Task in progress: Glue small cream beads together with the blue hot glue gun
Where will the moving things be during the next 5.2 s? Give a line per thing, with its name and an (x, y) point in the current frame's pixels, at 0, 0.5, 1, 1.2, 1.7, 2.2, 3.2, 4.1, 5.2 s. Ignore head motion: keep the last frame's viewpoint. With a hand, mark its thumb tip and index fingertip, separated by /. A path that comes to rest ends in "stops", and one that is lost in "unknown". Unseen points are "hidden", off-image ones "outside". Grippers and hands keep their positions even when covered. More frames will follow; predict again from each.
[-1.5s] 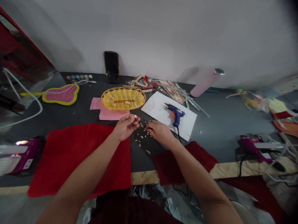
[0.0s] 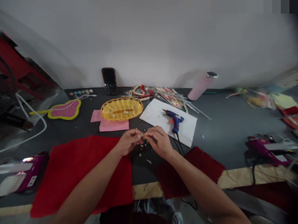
small cream bead cluster: (141, 135) (141, 134) (142, 136) (142, 135) (142, 136) (143, 136) (135, 132) (135, 130) (135, 128)
left hand: (141, 136)/(142, 135) (141, 136)/(142, 136) (142, 136)/(142, 137) (142, 137)/(141, 137) (142, 137)/(143, 138) (144, 138)/(143, 138) (135, 132)/(135, 133) (136, 130)/(137, 130) (134, 128)/(135, 129)

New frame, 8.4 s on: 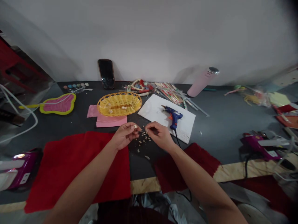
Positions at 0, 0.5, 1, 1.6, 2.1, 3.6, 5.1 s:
blue hot glue gun: (174, 115) (174, 115) (175, 116) (186, 110) (180, 114) (158, 126) (161, 125)
right hand: (148, 130)/(146, 130) (150, 130)/(147, 129) (172, 119)/(179, 125) (183, 115)/(183, 117) (181, 121)/(172, 120) (161, 135)/(158, 140) (162, 134)/(160, 140)

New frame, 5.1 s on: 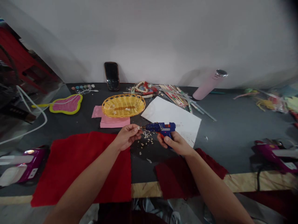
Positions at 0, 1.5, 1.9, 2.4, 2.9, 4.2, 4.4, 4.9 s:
blue hot glue gun: (163, 129) (187, 115) (185, 118) stops
small cream bead cluster: (139, 128) (139, 126) (138, 127) (136, 125) (137, 126) (143, 132) stops
left hand: (138, 129)/(139, 130) (138, 128)/(138, 129) (137, 127)/(138, 129) (135, 127)/(136, 127) (136, 127)/(137, 128) (142, 133)/(143, 134) stops
right hand: (165, 138)/(162, 143) (189, 115)/(183, 120) (189, 119)/(192, 128) (153, 136)/(150, 136) (145, 137)/(145, 138) (147, 134)/(146, 136) stops

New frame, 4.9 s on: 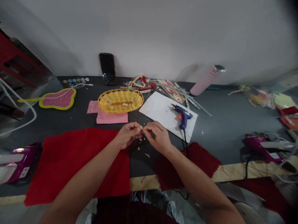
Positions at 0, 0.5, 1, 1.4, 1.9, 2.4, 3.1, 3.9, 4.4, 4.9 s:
small cream bead cluster: (142, 128) (141, 128) (141, 127) (142, 131) (142, 131) (142, 131) (139, 125) (134, 122) (141, 127) (136, 123)
left hand: (141, 129)/(141, 129) (141, 129)/(141, 129) (140, 129)/(140, 129) (142, 132)/(141, 133) (142, 131)/(141, 132) (142, 132)/(141, 133) (138, 126)/(138, 127) (133, 124)/(132, 127) (139, 128)/(139, 130) (134, 123)/(134, 126)
right hand: (146, 131)/(143, 131) (150, 129)/(146, 127) (155, 125)/(152, 127) (144, 138)/(141, 128) (145, 134)/(142, 129) (145, 134)/(142, 131) (149, 130)/(147, 121) (140, 136)/(142, 135) (147, 129)/(146, 130) (148, 130)/(144, 128)

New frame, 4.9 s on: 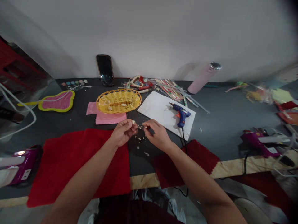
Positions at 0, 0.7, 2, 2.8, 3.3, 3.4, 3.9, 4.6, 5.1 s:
small cream bead cluster: (134, 122) (129, 119) (140, 128) (141, 130) (140, 131) (140, 131) (141, 131) (135, 123) (132, 120)
left hand: (132, 123)/(132, 125) (128, 121)/(128, 122) (140, 129)/(139, 131) (141, 130)/(140, 131) (140, 131)/(138, 133) (140, 132)/(139, 134) (142, 132)/(141, 132) (134, 123)/(135, 125) (130, 121)/(132, 122)
right hand: (147, 129)/(142, 127) (154, 120)/(159, 128) (144, 131)/(143, 130) (144, 132)/(142, 132) (142, 136)/(141, 127) (142, 136)/(140, 129) (144, 132)/(142, 130) (153, 123)/(150, 118) (146, 129)/(145, 129)

